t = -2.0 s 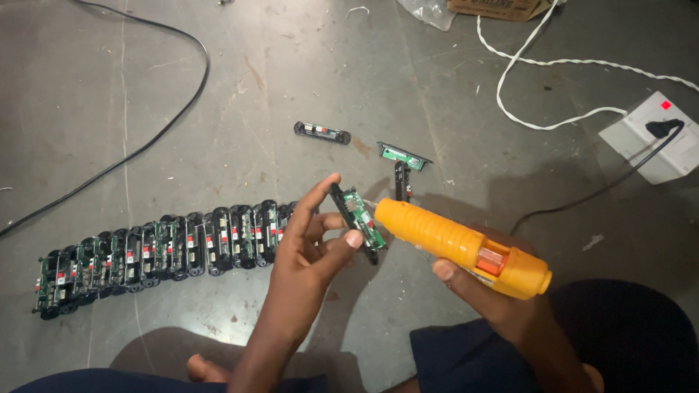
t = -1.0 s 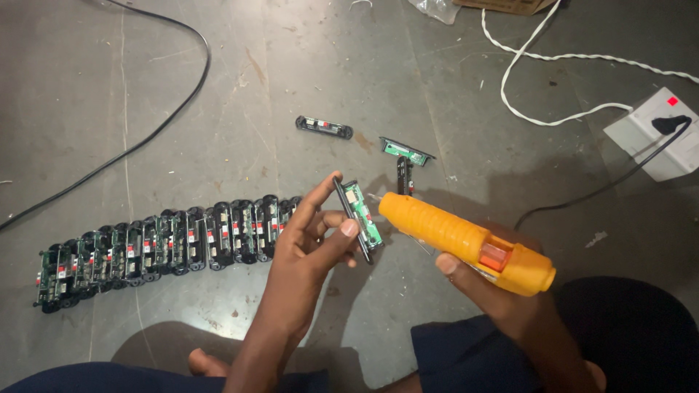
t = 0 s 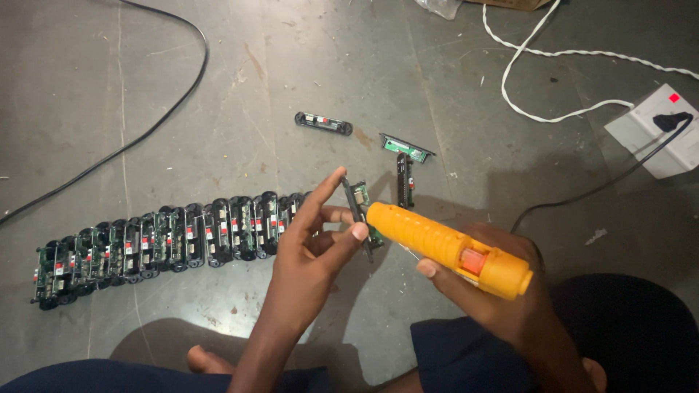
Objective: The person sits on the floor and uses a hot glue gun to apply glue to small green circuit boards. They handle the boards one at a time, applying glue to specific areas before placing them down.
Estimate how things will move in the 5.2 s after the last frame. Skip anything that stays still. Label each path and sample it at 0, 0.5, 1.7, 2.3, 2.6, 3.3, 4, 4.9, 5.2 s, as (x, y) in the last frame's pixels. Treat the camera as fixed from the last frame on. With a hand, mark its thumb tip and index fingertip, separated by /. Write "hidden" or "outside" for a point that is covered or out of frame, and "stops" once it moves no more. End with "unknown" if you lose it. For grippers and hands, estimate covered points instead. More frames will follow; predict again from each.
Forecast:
yellow hot glue gun: (449, 248) (454, 243) (471, 217) (468, 215) (470, 214) (463, 218) stops
green circuit board with black faceplate: (362, 217) (361, 216) (343, 220) (350, 226) stops
left hand: (363, 232)/(340, 170) (362, 230)/(339, 169) (351, 235)/(335, 221) (384, 230)/(340, 211) (362, 210)/(326, 192) (353, 208)/(338, 216) (358, 213)/(345, 222) (365, 241)/(343, 192) (350, 260)/(342, 193)
right hand: (425, 270)/(441, 258) (432, 269)/(444, 253) (446, 236)/(458, 221) (444, 234)/(454, 217) (445, 233)/(456, 214) (441, 238)/(453, 220) (438, 240)/(456, 227) (439, 240)/(459, 227) (439, 241)/(461, 233)

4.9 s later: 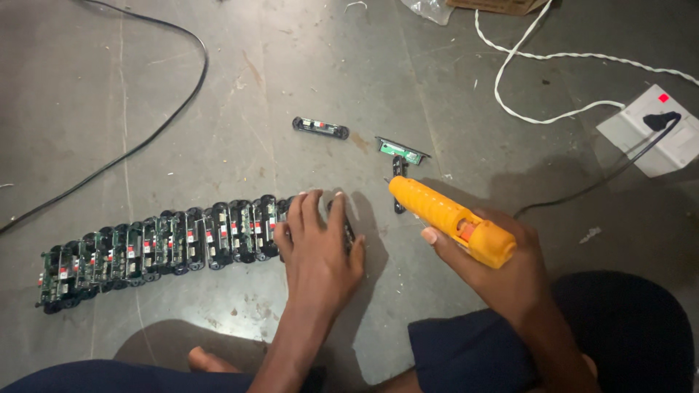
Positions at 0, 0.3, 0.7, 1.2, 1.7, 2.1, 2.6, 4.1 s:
left hand: (360, 243)/(338, 196) (346, 263)/(337, 197) (341, 272)/(341, 200) (331, 253)/(348, 196) (331, 253)/(340, 192) (334, 260)/(347, 193) (324, 248)/(341, 193) (338, 241)/(338, 190)

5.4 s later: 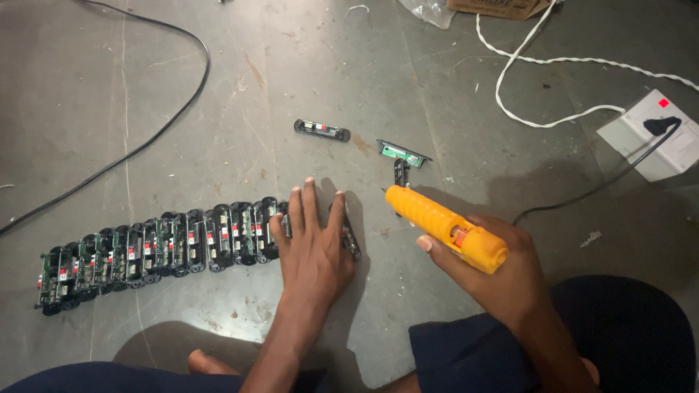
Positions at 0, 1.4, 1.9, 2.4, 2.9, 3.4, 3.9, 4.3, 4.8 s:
yellow hot glue gun: (444, 228) (483, 199) (485, 199) (482, 201) (473, 205) (459, 229) (451, 235) (438, 245) (438, 244)
green circuit board with black faceplate: (346, 231) (346, 231) (346, 231) (324, 240) (319, 242) stops
green circuit board with black faceplate: (401, 187) hidden (391, 240) (378, 231) (349, 228) (335, 231) (331, 216) (332, 211) (339, 210)
left hand: (337, 247)/(337, 193) (406, 202)/(391, 179) (393, 258)/(380, 243) (386, 257)/(367, 240) (360, 242)/(342, 230) (346, 242)/(319, 186) (325, 219)/(301, 172) (328, 216)/(305, 175) (338, 219)/(321, 195)
right hand: (426, 248)/(449, 242) (455, 211)/(464, 219) (457, 208)/(464, 217) (455, 211)/(467, 222) (448, 221)/(458, 218) (440, 251)/(439, 252) (436, 260)/(433, 253) (422, 269)/(424, 247) (420, 269)/(426, 250)

